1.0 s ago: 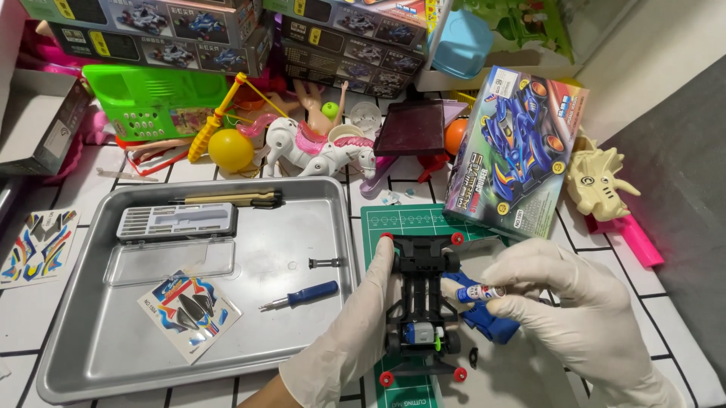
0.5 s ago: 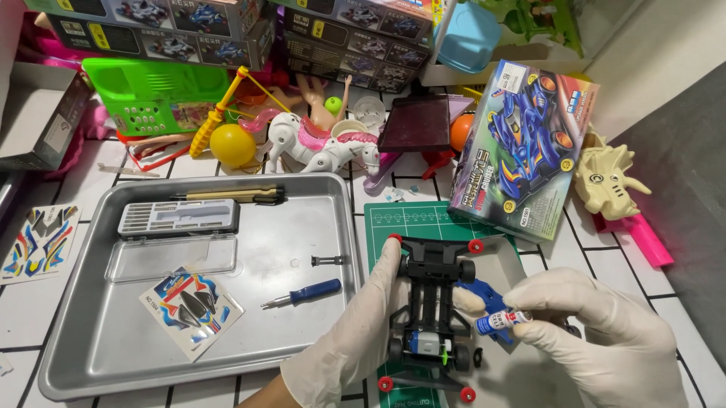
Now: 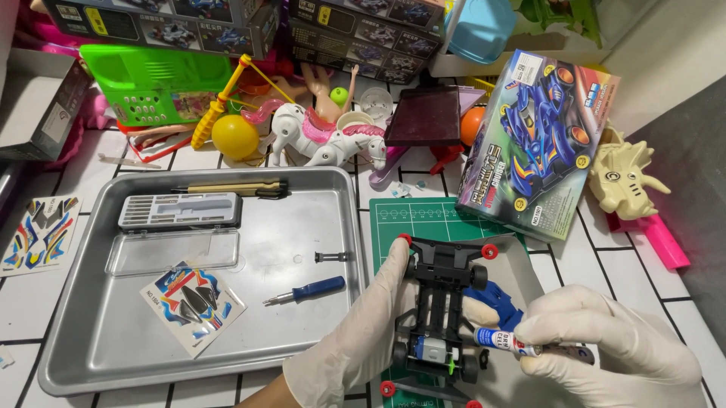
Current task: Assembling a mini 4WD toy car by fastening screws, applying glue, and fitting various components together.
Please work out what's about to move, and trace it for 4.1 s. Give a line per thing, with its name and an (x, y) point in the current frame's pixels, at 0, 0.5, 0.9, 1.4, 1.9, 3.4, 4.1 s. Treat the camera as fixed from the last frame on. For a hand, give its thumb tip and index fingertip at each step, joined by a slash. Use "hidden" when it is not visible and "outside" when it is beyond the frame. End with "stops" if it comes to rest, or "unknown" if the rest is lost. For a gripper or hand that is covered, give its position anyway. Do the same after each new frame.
blue and white AA battery: (506, 341) (463, 326) (429, 304) (426, 292) (435, 286) (425, 291) (426, 292)
blue and white AA battery: (571, 354) (533, 350) hidden hidden hidden (537, 306) (534, 315)
left hand: (402, 238)/(482, 306) (403, 237)/(480, 298) (397, 237)/(472, 278) (393, 235)/(468, 285) (397, 236)/(465, 288) (451, 297)/(477, 271) (443, 306)/(483, 273)
right hand: (515, 360)/(522, 335) (474, 344)/(478, 328) (448, 330)/(436, 320) (460, 322)/(434, 305) (477, 330)/(434, 302) (523, 293)/(504, 294) (545, 319)/(510, 289)

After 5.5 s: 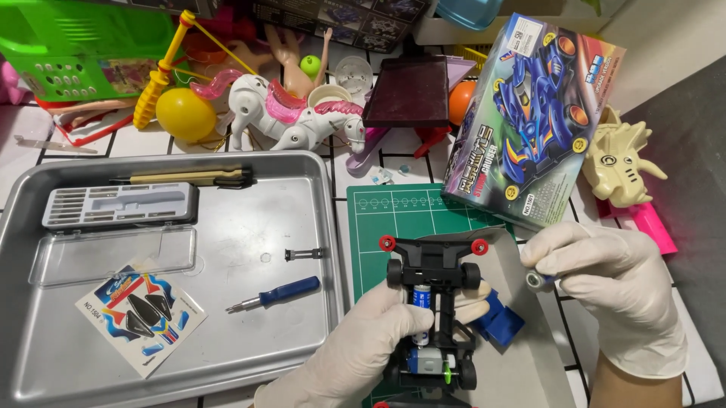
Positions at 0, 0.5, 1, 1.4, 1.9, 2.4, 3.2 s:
blue and white AA battery: (541, 279) (532, 279) (542, 340) (517, 343) (510, 345) (517, 320) (471, 314)
left hand: (448, 317)/(475, 272) (459, 308)/(479, 275) (444, 317)/(483, 292) (433, 313)/(463, 311) (438, 319)/(474, 312) (437, 326)/(465, 315) (439, 324)/(455, 333)
right hand: (563, 286)/(549, 267) (543, 297)/(549, 274) (548, 348)/(539, 314) (525, 348)/(521, 320) (511, 360)/(514, 305) (516, 330)/(512, 264) (475, 339)/(455, 287)

